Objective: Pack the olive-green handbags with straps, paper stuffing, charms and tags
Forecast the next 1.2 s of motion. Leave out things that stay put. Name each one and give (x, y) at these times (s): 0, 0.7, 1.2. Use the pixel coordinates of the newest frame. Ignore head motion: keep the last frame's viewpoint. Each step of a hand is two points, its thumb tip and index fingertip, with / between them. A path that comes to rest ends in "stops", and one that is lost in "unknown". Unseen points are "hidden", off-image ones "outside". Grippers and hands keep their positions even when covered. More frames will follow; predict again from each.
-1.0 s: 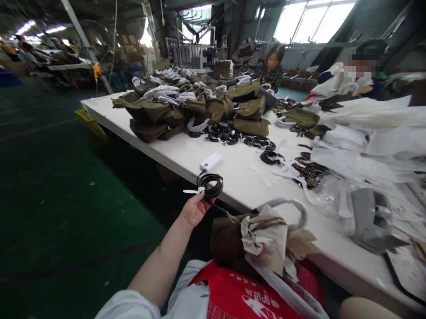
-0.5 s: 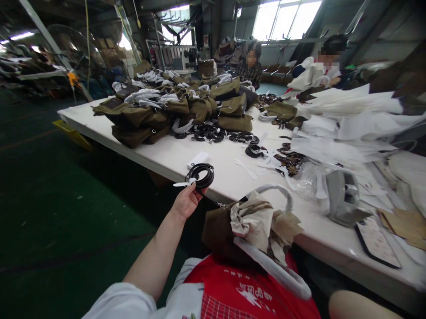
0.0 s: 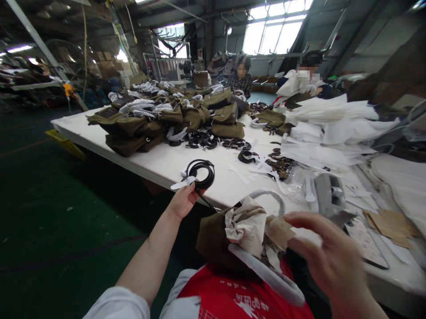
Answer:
olive-green handbag with wrapped handles: (234, 242) (231, 251) (226, 246)
coiled black strap: (200, 174) (241, 198) (236, 213)
crumpled beige paper stuffing: (248, 228) (210, 255) (209, 245)
left hand: (196, 181)/(198, 178) (230, 204)/(232, 201) (226, 219)/(227, 217)

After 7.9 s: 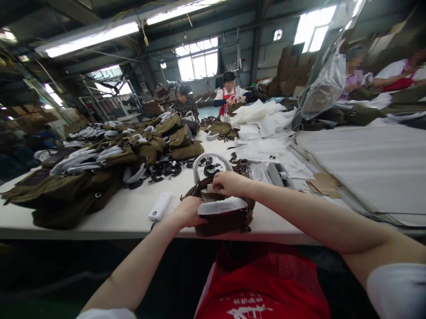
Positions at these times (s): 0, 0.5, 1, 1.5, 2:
olive-green handbag with wrapped handles: (221, 211) (221, 213) (225, 216) (215, 199) (215, 205)
crumpled beige paper stuffing: (212, 190) (215, 209) (217, 215) hidden hidden
left hand: (205, 222)/(204, 214) (207, 225)/(203, 221) (206, 226)/(204, 222) (205, 195)/(205, 193) (208, 198)/(205, 200)
right hand: (220, 192)/(215, 191) (224, 214)/(224, 211) (232, 215)/(232, 219) (231, 183)/(229, 189) (232, 188)/(230, 192)

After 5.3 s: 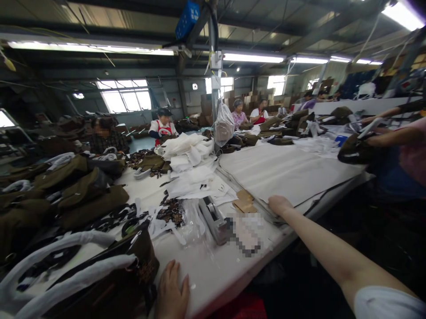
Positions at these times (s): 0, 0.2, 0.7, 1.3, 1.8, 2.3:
right hand: (266, 205)/(269, 202) (267, 206)/(270, 203) (268, 205)/(271, 203) (271, 202)/(276, 202) (264, 203)/(267, 201) (268, 194)/(271, 194)

